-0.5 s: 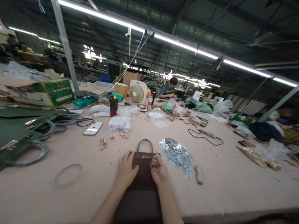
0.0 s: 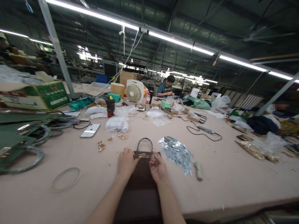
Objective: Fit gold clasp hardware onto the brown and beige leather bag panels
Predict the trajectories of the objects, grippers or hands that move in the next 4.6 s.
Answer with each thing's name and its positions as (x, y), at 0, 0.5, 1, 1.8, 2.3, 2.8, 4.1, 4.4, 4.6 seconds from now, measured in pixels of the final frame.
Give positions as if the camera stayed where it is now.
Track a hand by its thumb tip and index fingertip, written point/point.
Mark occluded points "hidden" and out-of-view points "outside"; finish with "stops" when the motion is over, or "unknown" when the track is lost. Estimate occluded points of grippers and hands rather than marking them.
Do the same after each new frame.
dark brown leather bag panel: (140, 185) (138, 185) (140, 187) (141, 188) (141, 178) (138, 179) (137, 185) (139, 189) (141, 191)
small gold strap clasp: (154, 156) (146, 155) (127, 156) (127, 158) (123, 159) (120, 160) (126, 157) (129, 160) (129, 160)
left hand: (139, 155)/(134, 156) (122, 153)/(125, 154) (116, 155)/(123, 154) (118, 156)/(124, 155) (115, 159)/(121, 157) (113, 155)/(121, 153) (114, 156)/(121, 150) unknown
right hand: (155, 154)/(156, 154) (147, 159)/(147, 155) (126, 159)/(128, 156) (124, 159)/(126, 158) (121, 164)/(121, 156) (123, 140)/(122, 138) (130, 149)/(131, 146) (136, 168)/(135, 165) (137, 168)/(137, 165)

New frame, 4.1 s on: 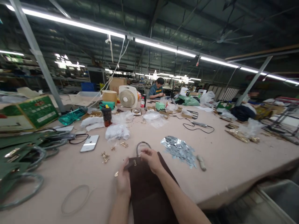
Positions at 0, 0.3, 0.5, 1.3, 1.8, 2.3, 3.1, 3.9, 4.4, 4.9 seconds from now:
dark brown leather bag panel: (150, 188) (153, 190) (155, 192) stops
small gold strap clasp: hidden (149, 170) (150, 170) (154, 170) (154, 170) (151, 170) (176, 161) (172, 164) (173, 158) (172, 158)
right hand: (140, 154)/(140, 151) (150, 170)/(148, 168) (152, 170)/(150, 168) (155, 170)/(155, 171) (155, 172)/(155, 173) (154, 174)/(152, 171) (177, 154)/(175, 156) (173, 158)/(172, 159) (176, 158)/(174, 158) (174, 159)/(171, 157)

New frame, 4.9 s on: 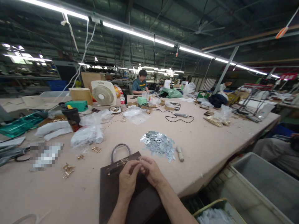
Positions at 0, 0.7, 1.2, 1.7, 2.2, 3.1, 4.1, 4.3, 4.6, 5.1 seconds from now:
dark brown leather bag panel: (131, 193) (131, 193) (131, 193) (130, 193) (130, 194) (133, 193) (128, 207) stops
small gold strap clasp: (140, 161) (142, 163) (149, 158) (145, 167) (141, 163) (136, 157) (130, 165) (129, 166) stops
left hand: (140, 165)/(140, 163) (142, 166)/(141, 158) (136, 166)/(134, 157) unknown
right hand: (141, 162)/(140, 159) (144, 161)/(142, 159) (151, 157)/(149, 155) (145, 160)/(144, 158) (133, 165)/(130, 162) (135, 157)/(134, 156) (130, 167)/(130, 163) (130, 167)/(129, 165) stops

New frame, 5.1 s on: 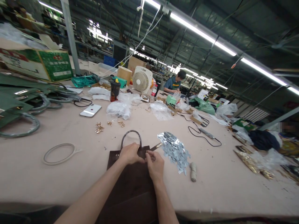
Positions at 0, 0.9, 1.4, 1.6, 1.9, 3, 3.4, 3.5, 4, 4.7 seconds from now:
left hand: (145, 161)/(139, 152) (143, 160)/(138, 152) (142, 151)/(139, 154) (143, 150)/(139, 154) (145, 149)/(141, 153) (145, 149)/(143, 150) (144, 149)/(143, 150) (145, 149)/(143, 150) (146, 149)/(143, 150) (126, 154)/(126, 153)
right hand: (147, 153)/(147, 152) (146, 153)/(144, 152) (145, 153)/(144, 152) (146, 154)/(144, 153) (148, 155)/(148, 151) (146, 153)/(145, 149) (145, 152)/(145, 149) (145, 152)/(145, 149) (146, 152)/(145, 149) (156, 151)/(152, 150)

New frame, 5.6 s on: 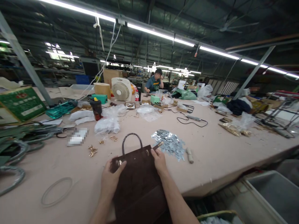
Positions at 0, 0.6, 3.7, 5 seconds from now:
dark brown leather bag panel: (138, 185) (139, 190) (136, 182) (137, 172)
left hand: (124, 162)/(117, 157) (121, 164)/(116, 157) (116, 164)/(115, 155) (63, 192)/(74, 183)
right hand: (151, 150)/(149, 153) (147, 153)/(146, 151) (127, 188)/(128, 177) (70, 186)/(68, 187)

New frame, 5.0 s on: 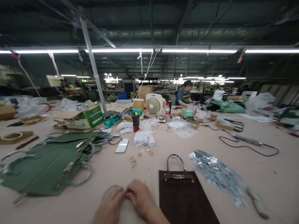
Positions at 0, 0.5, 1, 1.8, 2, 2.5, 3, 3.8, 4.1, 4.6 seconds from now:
thin clear tape roll: (113, 195) (112, 197) (110, 200) (106, 203) stops
small gold hardware piece: hidden hidden hidden (144, 162) (143, 174) (140, 177) (140, 176) (141, 176) (142, 176) (140, 178)
left hand: (121, 198)/(128, 191) (123, 198)/(127, 194) (136, 163)/(136, 159) (147, 162)/(147, 160) (145, 177)/(143, 173) (142, 182)/(143, 176) (141, 182)/(143, 176) (142, 179)/(139, 175) (142, 180)/(141, 176) (139, 180)/(139, 175)
right hand: (127, 195)/(126, 195) (131, 192)/(130, 194) (167, 159)/(167, 159) (162, 157)/(162, 157) (153, 163)/(153, 162) (144, 174)/(142, 172) (142, 174)/(141, 173) (148, 169)/(146, 168) (144, 174)/(141, 172) (141, 176)/(138, 176)

